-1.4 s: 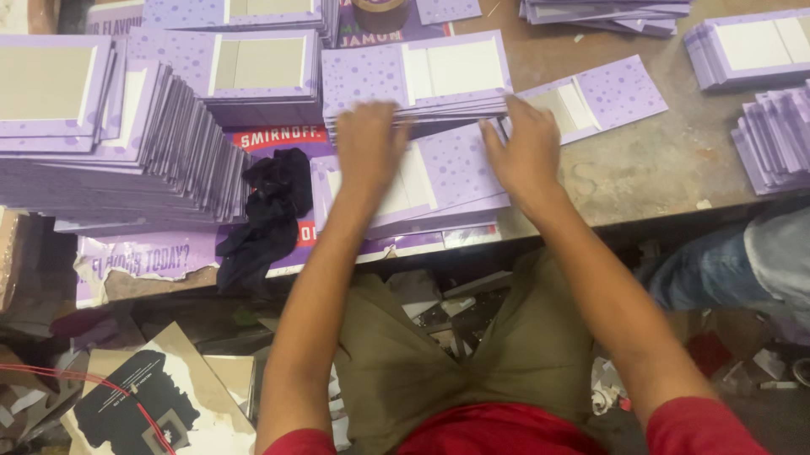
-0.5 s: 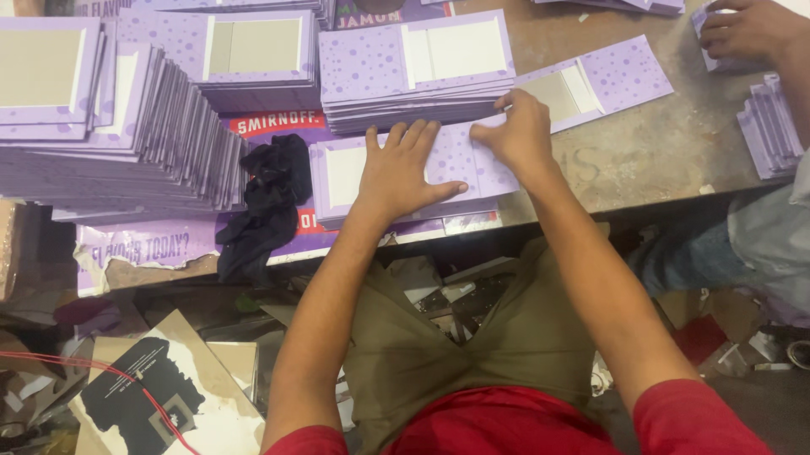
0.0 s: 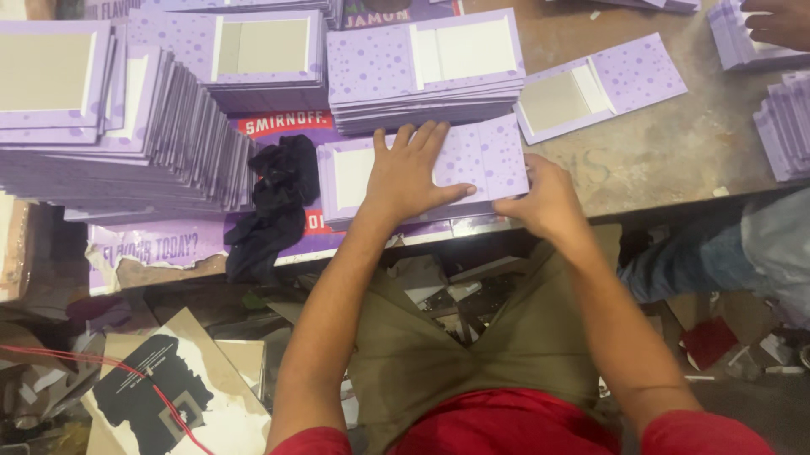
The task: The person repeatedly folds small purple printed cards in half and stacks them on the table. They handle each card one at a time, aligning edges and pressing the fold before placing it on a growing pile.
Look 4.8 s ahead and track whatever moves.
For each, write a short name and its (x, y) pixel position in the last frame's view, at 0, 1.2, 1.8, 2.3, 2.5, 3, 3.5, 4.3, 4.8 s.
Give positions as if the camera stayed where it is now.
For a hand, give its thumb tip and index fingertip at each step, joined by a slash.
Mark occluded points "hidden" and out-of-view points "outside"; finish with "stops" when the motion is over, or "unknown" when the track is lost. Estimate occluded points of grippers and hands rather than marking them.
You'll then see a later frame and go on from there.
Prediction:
purple dotted folding card: (424, 169) (424, 163) (424, 164) (432, 167) (430, 164) (428, 162) (443, 162) (431, 173) (425, 167)
left hand: (469, 192)/(437, 122) (435, 143)/(419, 129) (436, 145)/(421, 128) (435, 132)/(421, 128) (436, 134)/(418, 128) (450, 216)/(413, 122) (432, 178)/(436, 177) (470, 217)/(466, 150) (445, 156)/(437, 125)
right hand: (490, 201)/(503, 160) (493, 142)/(493, 118) (457, 166)/(473, 116) (461, 186)/(467, 183) (460, 185)/(465, 174) (467, 182)/(470, 168) (548, 141)/(504, 139) (491, 135)/(514, 126) (490, 193)/(509, 174)

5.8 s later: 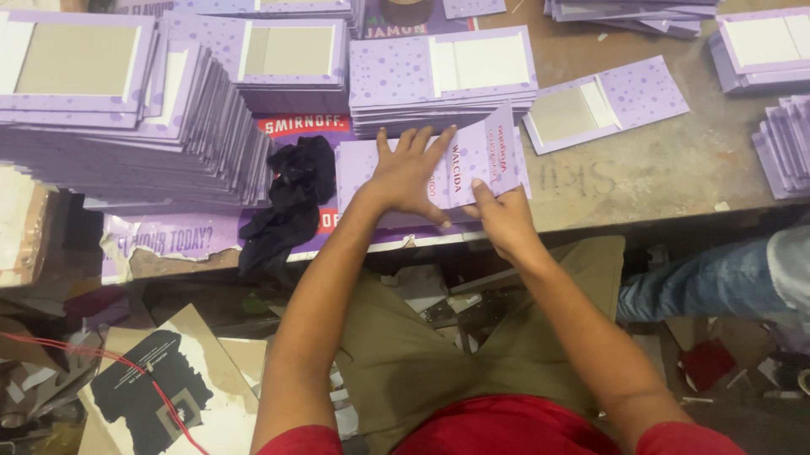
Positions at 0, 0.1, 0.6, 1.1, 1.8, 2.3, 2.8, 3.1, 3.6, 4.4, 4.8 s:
purple dotted folding card: (433, 171) (433, 169) (418, 159) (459, 64) (443, 72) stops
left hand: (440, 232)/(449, 128) (448, 231)/(451, 128) (463, 208)/(405, 120) (361, 50)/(344, 20) (441, 134)/(428, 108) (470, 219)/(472, 128) (471, 215)/(474, 142) (470, 213)/(471, 143) (469, 208)/(469, 142) (470, 209)/(469, 144) (470, 214)/(478, 156)
right hand: (478, 183)/(475, 169) (480, 182)/(478, 166) (451, 228)/(450, 168) (522, 104)/(494, 83) (496, 109)/(508, 75) (501, 164)/(523, 148) (507, 157)/(530, 150) (507, 155)/(523, 159) (545, 168)/(516, 146) (522, 194)/(533, 169) (504, 163)/(516, 156)

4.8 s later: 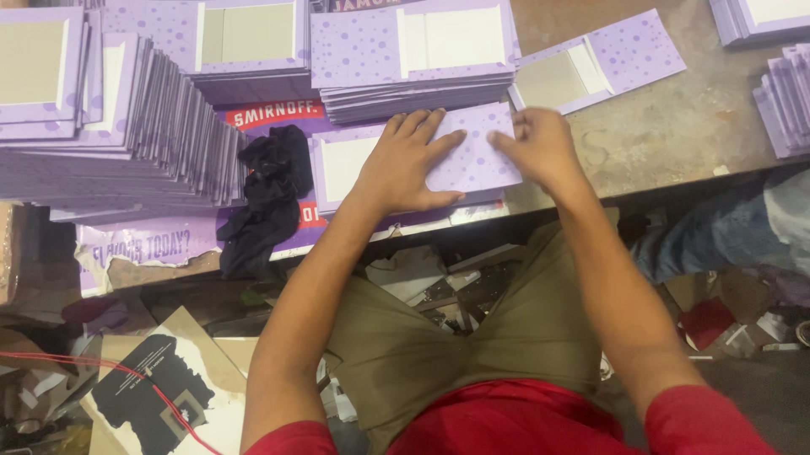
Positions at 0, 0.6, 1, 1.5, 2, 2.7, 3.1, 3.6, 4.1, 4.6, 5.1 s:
purple dotted folding card: (418, 157) (414, 158) (416, 158) (418, 166) (414, 165) (423, 161) (427, 161) (424, 159) (436, 142) (410, 166) (413, 168)
left hand: (459, 196)/(462, 132) (457, 199)/(457, 135) (461, 199)/(458, 134) (449, 152)/(430, 123) (424, 141)/(422, 117) (429, 129)/(418, 128) (435, 138)/(428, 129) (447, 224)/(442, 142) (418, 160)/(417, 145) (448, 218)/(448, 146) (454, 215)/(451, 148)
right hand: (492, 137)/(506, 128) (485, 183)/(504, 151) (473, 134)/(499, 101) (483, 169)/(511, 132) (479, 156)/(488, 128) (459, 183)/(471, 209) (458, 182)/(464, 205) (462, 176)/(464, 171) (519, 149)/(505, 136) (484, 158)/(501, 115) (474, 155)/(504, 112)

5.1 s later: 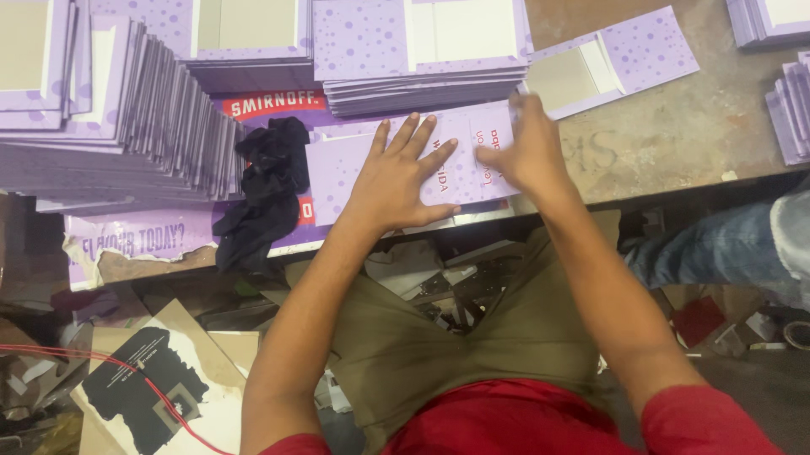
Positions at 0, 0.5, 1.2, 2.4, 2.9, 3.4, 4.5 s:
left hand: (455, 212)/(455, 143) (457, 214)/(456, 145) (455, 212)/(454, 142) (416, 140)/(406, 113) (412, 114)/(410, 111) (425, 155)/(429, 101) (438, 198)/(421, 96)
right hand: (477, 150)/(510, 106) (478, 141)/(504, 107) (472, 111)/(491, 108) (460, 182)/(470, 152) (444, 194)/(455, 156) (443, 193)/(455, 159) (438, 181)/(453, 129)

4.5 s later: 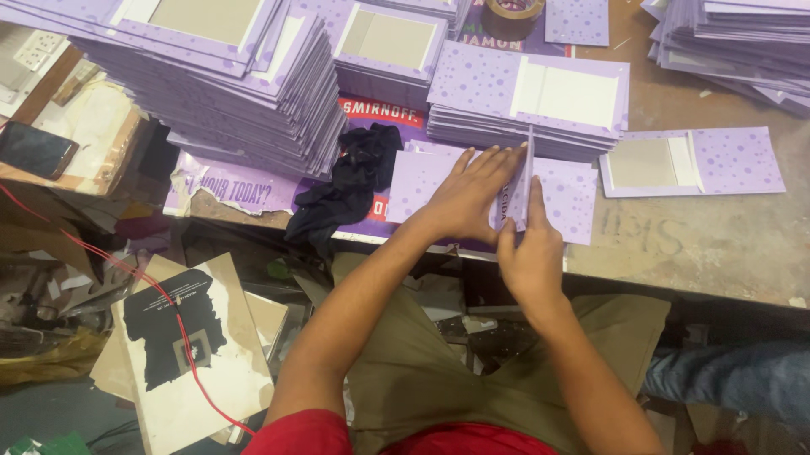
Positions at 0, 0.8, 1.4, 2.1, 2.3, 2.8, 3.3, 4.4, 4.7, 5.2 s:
purple dotted folding card: (487, 191) (488, 191) (484, 192) (490, 191) (491, 195) (539, 217) (526, 97) stops
purple dotted folding card: hidden hidden hidden hidden hidden (561, 180) (561, 180) (561, 180) (561, 180) (515, 183)
left hand: (502, 237)/(517, 144) (512, 250)/(527, 154) (502, 242)/(527, 163) (501, 235)/(517, 190) (496, 237)/(514, 198) (529, 243)/(545, 224) (500, 119)/(504, 124) (541, 187)/(528, 154) (535, 186)/(526, 157) (540, 197)/(539, 160)
right hand: (510, 221)/(538, 180) (548, 208)/(548, 191) (537, 212)/(535, 201) (540, 213)/(535, 201) (538, 214)/(536, 202) (584, 250)/(594, 214) (528, 275)/(535, 274) (571, 263)/(588, 258) (558, 225)/(593, 208) (560, 177)/(583, 168)

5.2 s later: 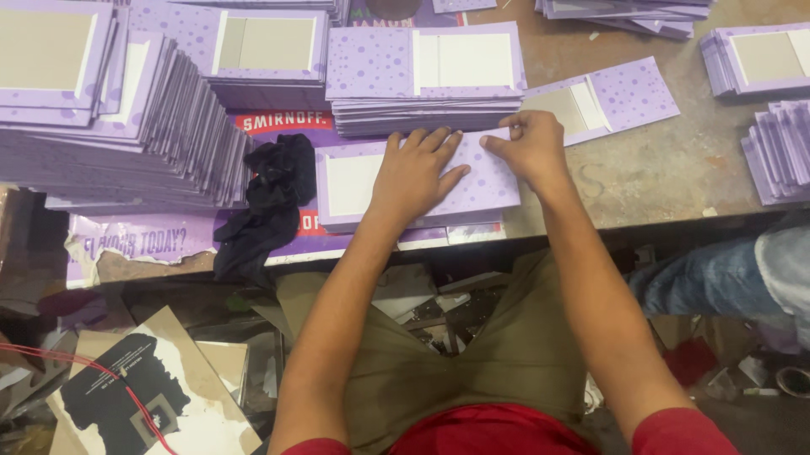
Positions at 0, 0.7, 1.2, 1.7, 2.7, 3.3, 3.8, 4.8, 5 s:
purple dotted folding card: (418, 177) (414, 176) (406, 178) (407, 177) (429, 177) (431, 176) (432, 169) (460, 171) (452, 168)
left hand: (466, 169)/(456, 131) (467, 169)/(458, 131) (429, 147)/(419, 139) (420, 140)/(408, 149) (436, 216)/(428, 138) (440, 195)/(425, 140) (453, 152)/(433, 125) (454, 231)/(456, 160) (458, 203)/(446, 147)
right hand: (483, 142)/(502, 126) (478, 145)/(498, 125) (491, 206)/(506, 186) (455, 186)/(464, 163) (480, 183)/(478, 163) (478, 182)/(474, 164) (482, 180)/(482, 161) (503, 168)/(517, 151) (497, 142)/(505, 133)

